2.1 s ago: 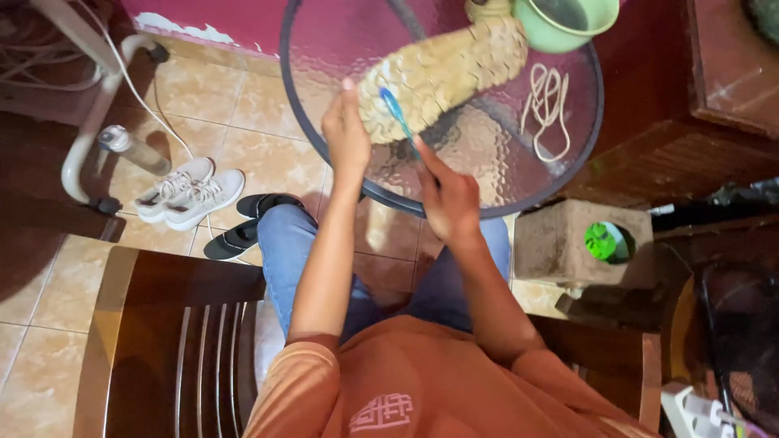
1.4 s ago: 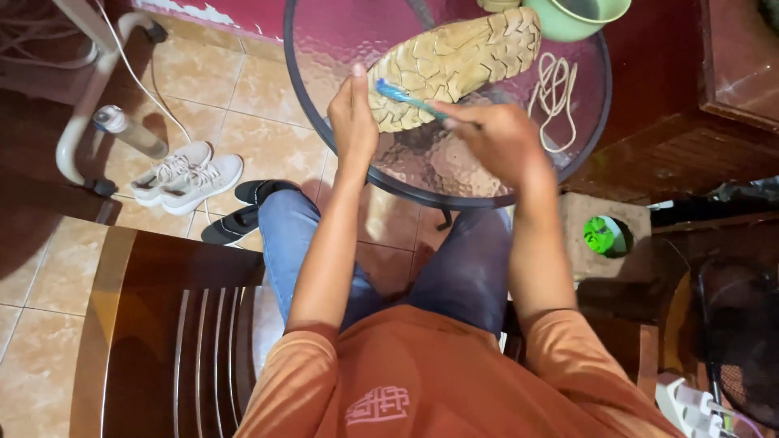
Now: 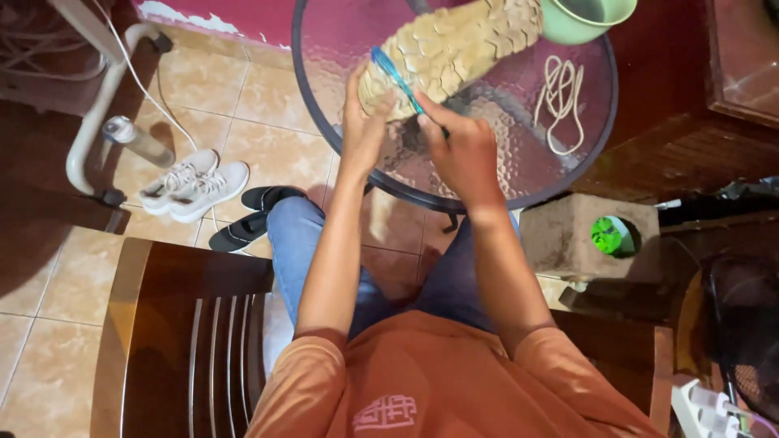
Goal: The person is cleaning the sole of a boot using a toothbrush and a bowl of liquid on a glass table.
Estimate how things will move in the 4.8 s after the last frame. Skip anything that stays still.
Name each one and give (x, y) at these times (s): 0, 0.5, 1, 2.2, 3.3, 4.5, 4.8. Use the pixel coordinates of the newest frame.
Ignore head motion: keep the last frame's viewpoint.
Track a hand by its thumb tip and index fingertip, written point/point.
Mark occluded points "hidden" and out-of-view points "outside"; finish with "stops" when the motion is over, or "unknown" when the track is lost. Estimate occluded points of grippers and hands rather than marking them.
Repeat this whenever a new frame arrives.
boot with tan sole: (448, 51) (444, 60) (456, 78) (458, 65) (449, 63) (456, 68) (458, 67)
blue toothbrush: (405, 89) (431, 117) (401, 102) (391, 112) (392, 114) (410, 138) (405, 132)
left hand: (393, 91)/(370, 59) (423, 122)/(375, 60) (431, 136)/(399, 70) (427, 124)/(394, 60) (424, 126)/(383, 67) (430, 131)/(388, 71) (430, 131)/(382, 69)
right hand: (426, 121)/(416, 93) (471, 144)/(447, 122) (436, 127)/(417, 106) (408, 152)/(400, 127) (412, 155)/(408, 126) (432, 174)/(425, 143) (433, 166)/(422, 136)

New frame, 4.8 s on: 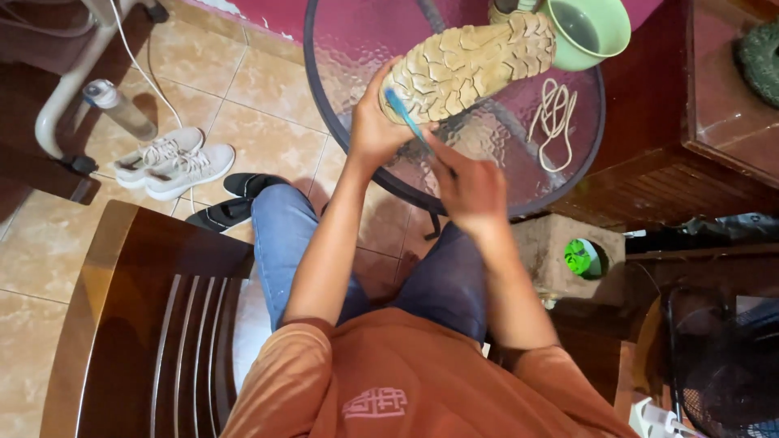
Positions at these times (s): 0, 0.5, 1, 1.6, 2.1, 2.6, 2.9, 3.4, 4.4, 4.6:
boot with tan sole: (469, 67) (475, 81) (475, 77) (471, 77) (470, 73) (474, 81) (458, 87) (457, 84) (464, 66) (468, 64)
blue toothbrush: (411, 124) (468, 118) (426, 115) (439, 116) (448, 137) (466, 114) (451, 114) (451, 105) (429, 148) (416, 122)
left hand: (435, 127)/(394, 60) (440, 138)/(412, 67) (439, 136)/(413, 66) (433, 134)/(408, 67) (432, 131)/(403, 64) (439, 140)/(423, 68) (440, 141)/(424, 68) (442, 137)/(424, 66) (432, 124)/(388, 63) (432, 123)/(394, 61)
right hand: (435, 160)/(427, 131) (513, 132)/(491, 115) (459, 118)/(445, 108) (468, 142)/(457, 122) (476, 166)/(469, 144) (530, 93)/(480, 96) (491, 99)/(464, 95) (501, 96)/(467, 90) (448, 178)/(445, 155) (439, 159)/(438, 136)

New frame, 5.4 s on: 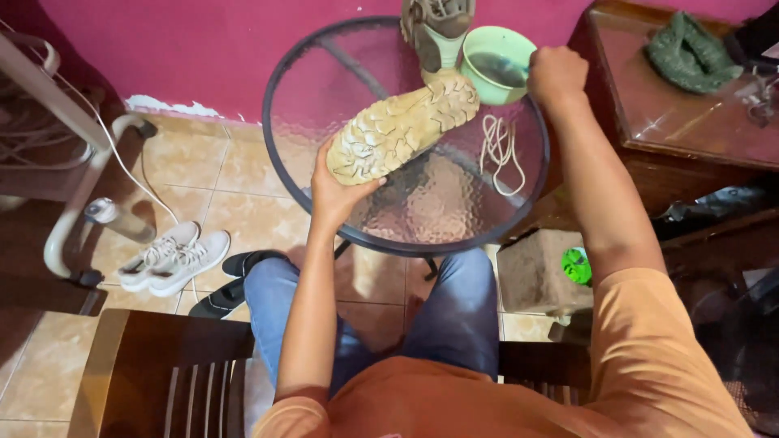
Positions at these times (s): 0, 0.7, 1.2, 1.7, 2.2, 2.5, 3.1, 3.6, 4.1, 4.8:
blue toothbrush: (519, 69) (537, 68) (545, 81) (428, 177) (380, 198) (366, 187) (376, 163) (374, 184) (384, 167) (389, 185)
right hand: (541, 73)/(537, 70) (561, 82)/(555, 84) (553, 85)/(553, 76) (449, 204)/(445, 184) (411, 230)/(399, 208) (400, 222)/(383, 200) (401, 201)/(394, 180) (389, 223)/(383, 203) (404, 206)/(395, 182) (410, 216)/(402, 197)

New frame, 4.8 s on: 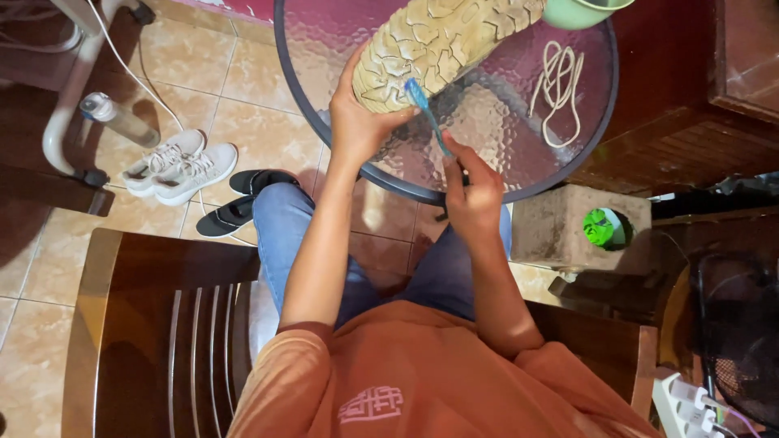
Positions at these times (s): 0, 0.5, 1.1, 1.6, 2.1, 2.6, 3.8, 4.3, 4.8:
blue toothbrush: (432, 119) (433, 106) (441, 97) (452, 85) (446, 129) (458, 97) (469, 82) (464, 107) (476, 99)
right hand: (451, 161)/(445, 136) (459, 152)/(452, 129) (462, 147)/(455, 118) (472, 134)/(462, 103) (475, 172)/(459, 147) (475, 141)/(471, 113) (488, 129)/(478, 97) (492, 146)/(476, 122) (495, 146)/(489, 117)

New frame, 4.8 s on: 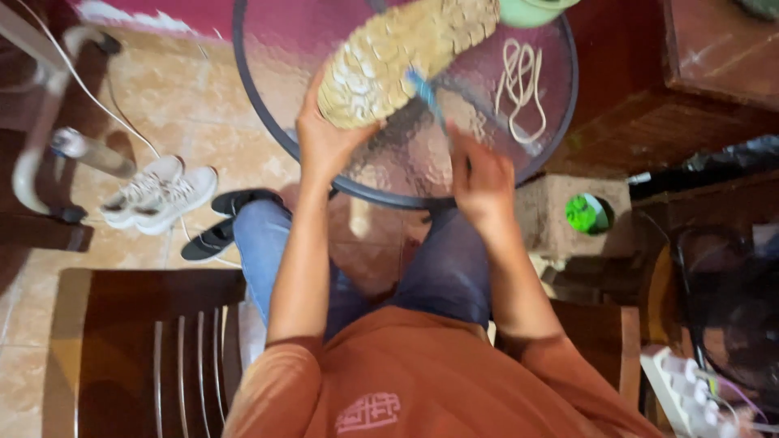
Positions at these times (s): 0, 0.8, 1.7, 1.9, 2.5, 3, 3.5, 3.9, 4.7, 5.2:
boot with tan sole: (408, 54) (409, 59) (411, 61) (410, 59) (411, 63) (409, 50) (414, 53) (405, 48) (431, 83) (432, 79)
blue toothbrush: (435, 107) (408, 94) (431, 97) (414, 117) (408, 94) (390, 72) (425, 88) (404, 94) (436, 116) (435, 100)
left hand: (379, 122)/(325, 66) (378, 127)/(329, 69) (382, 131)/(338, 65) (379, 133)/(337, 65) (380, 135)/(341, 67) (379, 126)/(333, 66) (382, 125)/(332, 59) (377, 123)/(316, 58) (374, 151)/(354, 69) (383, 153)/(365, 66)
right hand: (459, 151)/(450, 123) (438, 139)/(424, 109) (452, 103)/(448, 90) (430, 123)/(423, 112) (424, 102)/(422, 89) (406, 88)/(403, 76) (433, 104)/(432, 89) (419, 113)/(414, 99) (450, 134)/(451, 135) (453, 122)/(452, 130)

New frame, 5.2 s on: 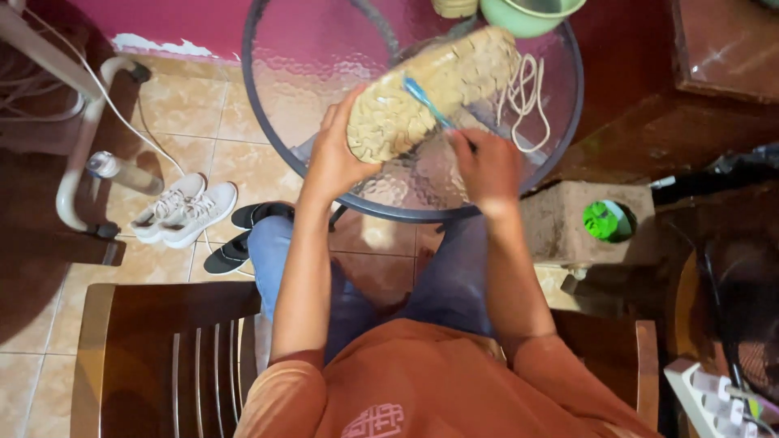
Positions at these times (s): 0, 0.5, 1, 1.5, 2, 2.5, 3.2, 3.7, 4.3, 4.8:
blue toothbrush: (435, 112) (427, 104) (420, 95) (438, 93) (434, 97) (430, 106) (439, 109) (430, 107) (433, 113) (444, 106)
right hand: (452, 133)/(453, 141) (441, 124)/(451, 140) (429, 116)/(436, 131) (445, 117)/(450, 130) (442, 129)/(455, 147) (444, 133)/(447, 154) (447, 140)/(443, 156) (444, 135)/(439, 142) (450, 145)/(444, 123) (458, 143)/(454, 119)

